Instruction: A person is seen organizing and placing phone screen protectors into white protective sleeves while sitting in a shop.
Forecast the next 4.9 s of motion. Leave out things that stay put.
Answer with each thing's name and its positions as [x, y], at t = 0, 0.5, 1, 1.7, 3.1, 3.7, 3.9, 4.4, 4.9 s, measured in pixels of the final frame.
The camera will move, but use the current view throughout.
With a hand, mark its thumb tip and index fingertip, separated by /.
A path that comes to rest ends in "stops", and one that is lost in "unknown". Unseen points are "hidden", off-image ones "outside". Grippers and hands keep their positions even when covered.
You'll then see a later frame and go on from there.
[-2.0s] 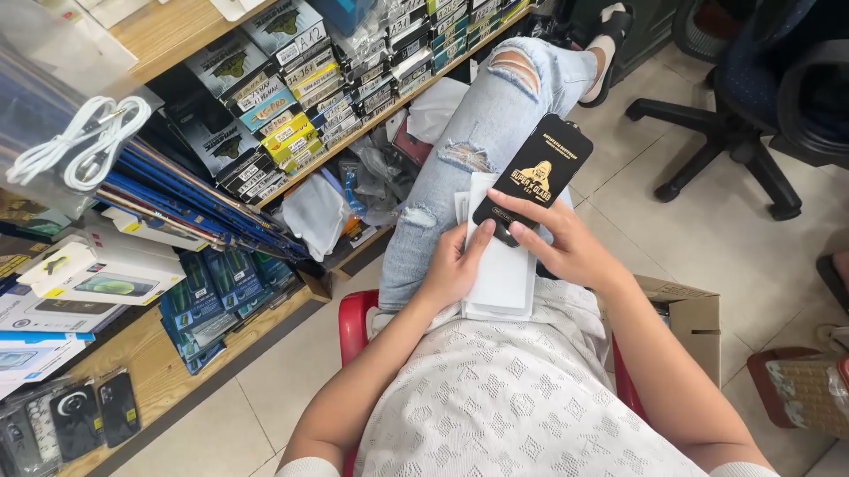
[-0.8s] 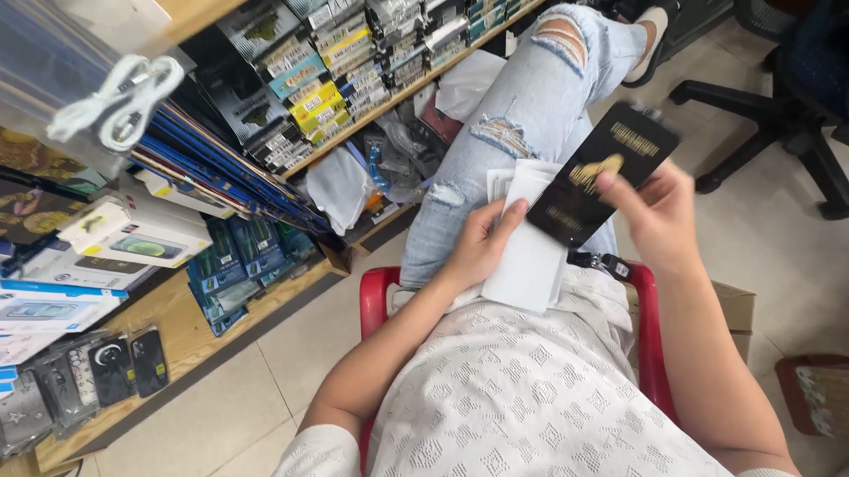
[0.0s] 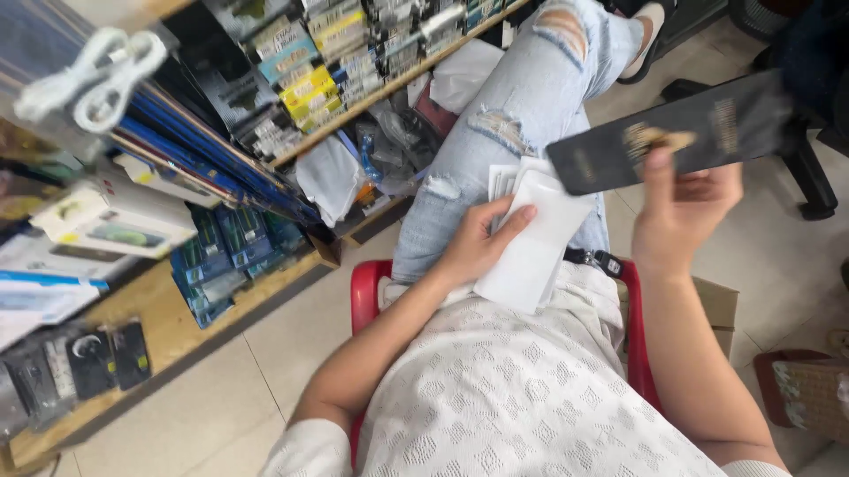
black screen protector with gold logo: [667, 135] [619, 145] [575, 184] [522, 238] [543, 231] [540, 236] [543, 236] [531, 233] [535, 236]
white protective sleeve: [533, 241] [536, 253] [539, 251] [524, 234] [544, 225] [541, 228] [544, 231] [532, 229] [536, 233]
left hand: [529, 213]/[543, 214] [545, 213]/[541, 239] [549, 206]/[560, 223] [523, 192]/[534, 196] [527, 195]/[544, 216] [525, 200]/[544, 220] [525, 201]/[547, 220] [517, 193]/[541, 210] [519, 197]/[544, 211]
right hand: [660, 146]/[669, 140] [627, 139]/[614, 134] [583, 170]/[642, 94] [553, 214]/[556, 180] [646, 318]/[651, 316] [651, 317]/[657, 317] [642, 323]/[668, 315] [647, 342]/[666, 344] [615, 335]/[623, 339]

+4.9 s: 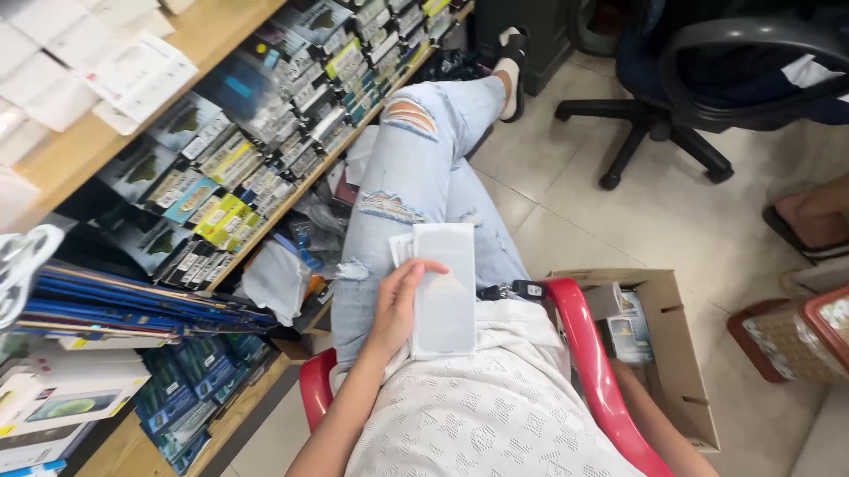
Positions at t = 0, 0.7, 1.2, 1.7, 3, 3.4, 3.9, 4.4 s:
black screen protector with gold logo: [444, 291] [451, 286] [454, 295] [463, 287] [463, 244] [500, 183] [502, 196] [448, 229]
white protective sleeve: [444, 289] [451, 283] [454, 294] [463, 283] [449, 297] [446, 286] [438, 278] [438, 281]
stack of white sleeves: [430, 293] [424, 292] [426, 299] [427, 305] [426, 314] [422, 304] stops
left hand: [418, 262]/[446, 266] [428, 264]/[421, 234] [434, 273]/[416, 234] [421, 276]/[411, 242] [452, 301]/[453, 302] [440, 286]/[444, 282] [435, 276]/[447, 275] [427, 277]/[444, 273]
right hand: [593, 343]/[601, 345] [472, 215]/[474, 191] [464, 240]/[467, 236] [477, 217]/[479, 216] [491, 190]/[486, 196] [535, 168]/[536, 194] [527, 170]/[532, 192] [473, 214]/[471, 171]

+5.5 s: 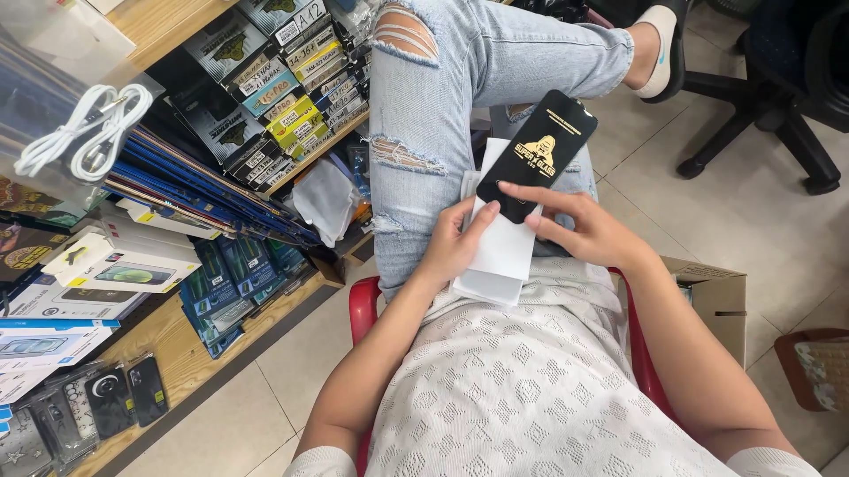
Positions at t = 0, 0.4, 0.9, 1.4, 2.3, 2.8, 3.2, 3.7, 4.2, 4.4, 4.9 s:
right hand: [525, 222]/[499, 188] [534, 228]/[505, 217] [585, 161]/[597, 110] [525, 219]/[500, 192] [522, 217]/[495, 183] [566, 164]/[553, 123] [537, 186]/[529, 136] [544, 190]/[513, 170] [569, 168]/[574, 115] [532, 205]/[515, 157] [559, 178]/[529, 161]

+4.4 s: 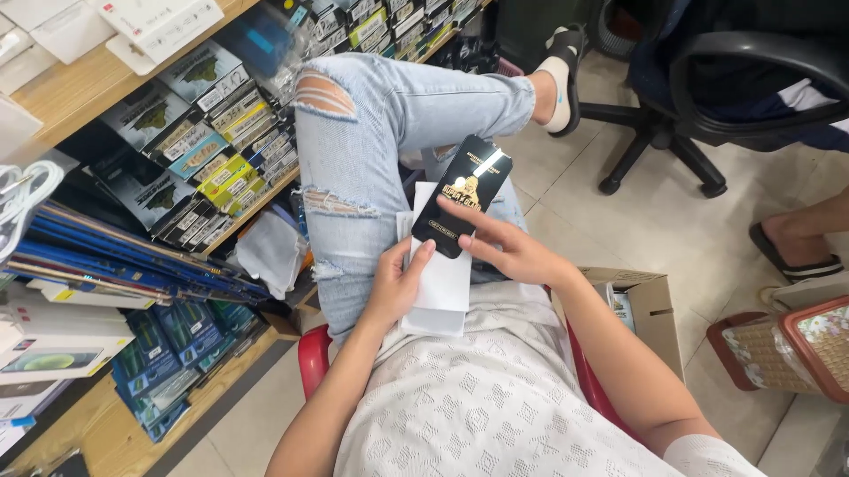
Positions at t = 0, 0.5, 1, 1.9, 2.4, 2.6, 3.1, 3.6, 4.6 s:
right hand: [460, 238]/[439, 196] [481, 211]/[453, 198] [488, 211]/[477, 166] [492, 217]/[471, 190] [471, 217]/[464, 164] [456, 248]/[431, 212] [482, 201]/[467, 165] [460, 247]/[438, 216] [487, 199]/[483, 192]

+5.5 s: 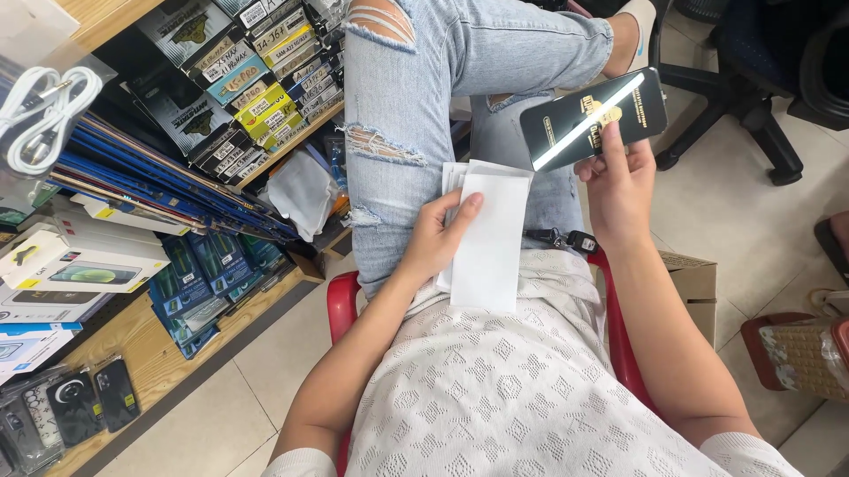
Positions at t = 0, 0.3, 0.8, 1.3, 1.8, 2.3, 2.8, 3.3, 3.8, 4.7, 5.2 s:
black screen protector with gold logo: [593, 119] [572, 120] [559, 135] [549, 151] [521, 179] [517, 179] [517, 180] [516, 180] [513, 187] [503, 229] [599, 176]
white protective sleeve: [490, 236] [493, 237] [501, 246] [497, 247] [497, 246] [496, 246] [495, 246] [494, 246] [492, 247] [505, 226] [608, 173]
left hand: [487, 190]/[491, 215] [487, 196]/[493, 215] [488, 204]/[492, 216] [492, 202]/[494, 216] [492, 204]/[491, 214] [493, 204]/[492, 214] [487, 204]/[488, 216] [487, 204]/[488, 217] [483, 203]/[486, 216] [484, 207]/[485, 207] [476, 198]/[494, 206]
right hand: [611, 129]/[603, 135] [588, 131]/[581, 130] [576, 140]/[561, 147] [562, 151]/[548, 161] [531, 166]/[517, 171] [529, 168]/[517, 172] [530, 168]/[517, 173] [528, 170]/[516, 167] [532, 171]/[544, 118] [535, 168]/[529, 152] [654, 133]/[668, 108]

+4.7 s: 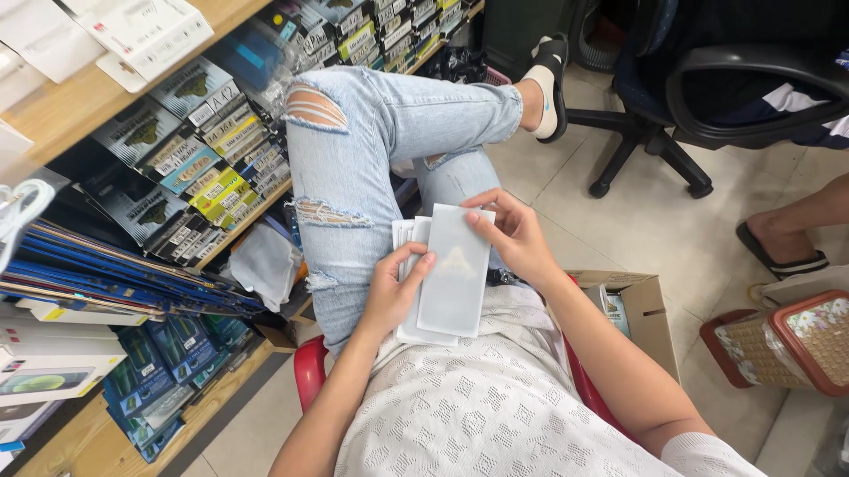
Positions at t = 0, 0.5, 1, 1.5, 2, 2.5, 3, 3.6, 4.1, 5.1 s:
black screen protector with gold logo: [454, 273] [529, 215] [614, 293] [581, 309] hidden hidden hidden hidden hidden hidden
white protective sleeve: [454, 270] [533, 212] [617, 291] [584, 308] [579, 307] [586, 307] hidden hidden hidden hidden
stack of white sleeves: [426, 282] [428, 284] [431, 279] [432, 281] [434, 285] [432, 287] [431, 253] [431, 253] [437, 260] [434, 253]
white protective sleeve: hidden [437, 283] [438, 278] [440, 281] [442, 283] [440, 285] [445, 249] [466, 240] [519, 221] [502, 206]
white protective sleeve: hidden hidden hidden hidden hidden hidden hidden hidden [447, 263] [531, 214]
left hand: [433, 255]/[436, 255] [424, 248]/[442, 253] [427, 249]/[442, 259] [427, 250]/[443, 256] [430, 252]/[445, 257] [427, 264]/[445, 260] [435, 229]/[444, 217] [446, 238]/[437, 203] [427, 233]/[449, 223] [420, 226]/[412, 192]
right hand: [472, 216]/[464, 203] [564, 175]/[571, 153] [644, 286]/[654, 280] [595, 308]/[602, 301] [591, 304]/[599, 297] [610, 294]/[613, 287] [533, 177]/[521, 175] [514, 182]/[512, 173] [552, 182]/[551, 168] [539, 179]/[538, 184]

